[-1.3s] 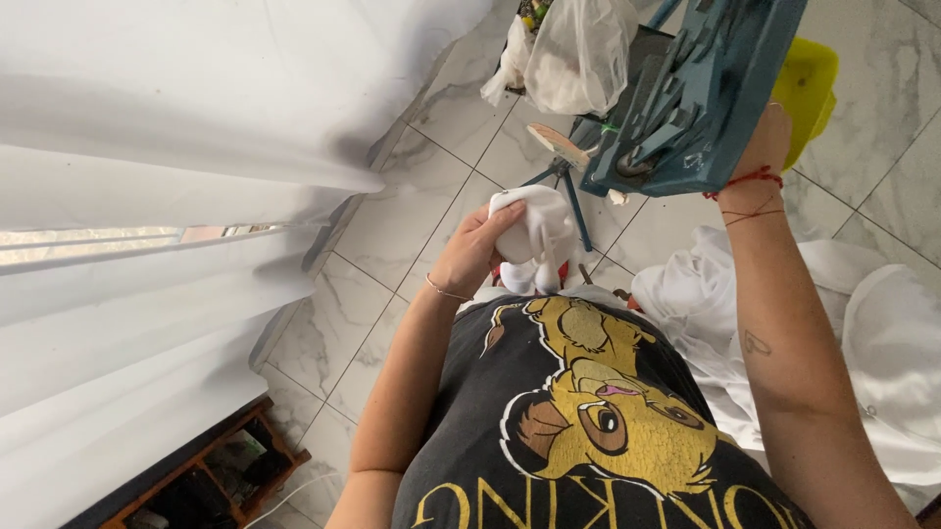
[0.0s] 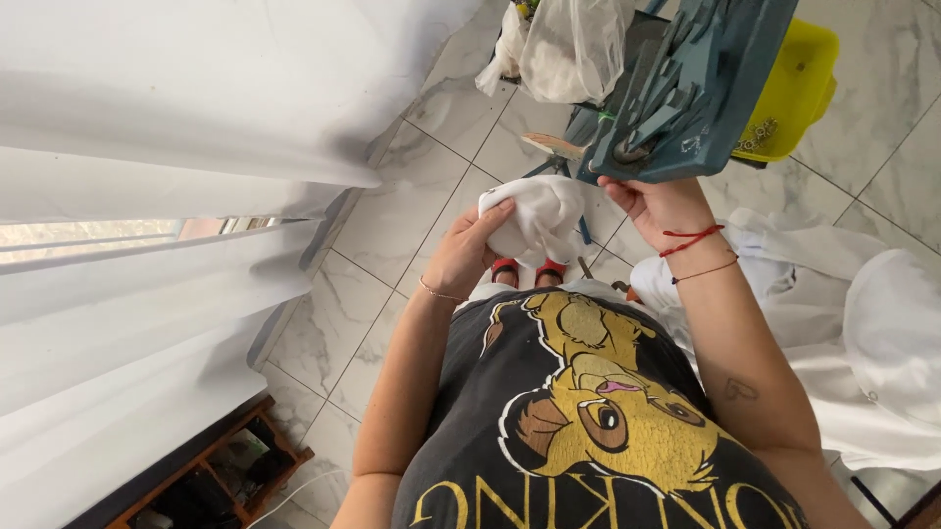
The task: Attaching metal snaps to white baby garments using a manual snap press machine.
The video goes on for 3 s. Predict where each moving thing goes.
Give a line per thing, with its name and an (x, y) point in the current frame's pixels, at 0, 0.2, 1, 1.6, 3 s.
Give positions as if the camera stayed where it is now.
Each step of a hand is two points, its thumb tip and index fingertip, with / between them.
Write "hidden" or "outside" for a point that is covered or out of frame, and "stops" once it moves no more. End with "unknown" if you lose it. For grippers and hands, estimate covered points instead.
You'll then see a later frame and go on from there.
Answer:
white baby garment: (534, 220) (532, 214) (532, 218) (535, 221) (513, 234)
left hand: (507, 204)/(523, 211) (507, 208)/(521, 213) (513, 201)/(526, 220) (505, 209)/(521, 218) (540, 296)/(537, 252)
right hand: (613, 172)/(617, 155) (681, 145)/(677, 139) (751, 104)/(751, 112) (648, 151)/(649, 162) (550, 254)/(545, 261)

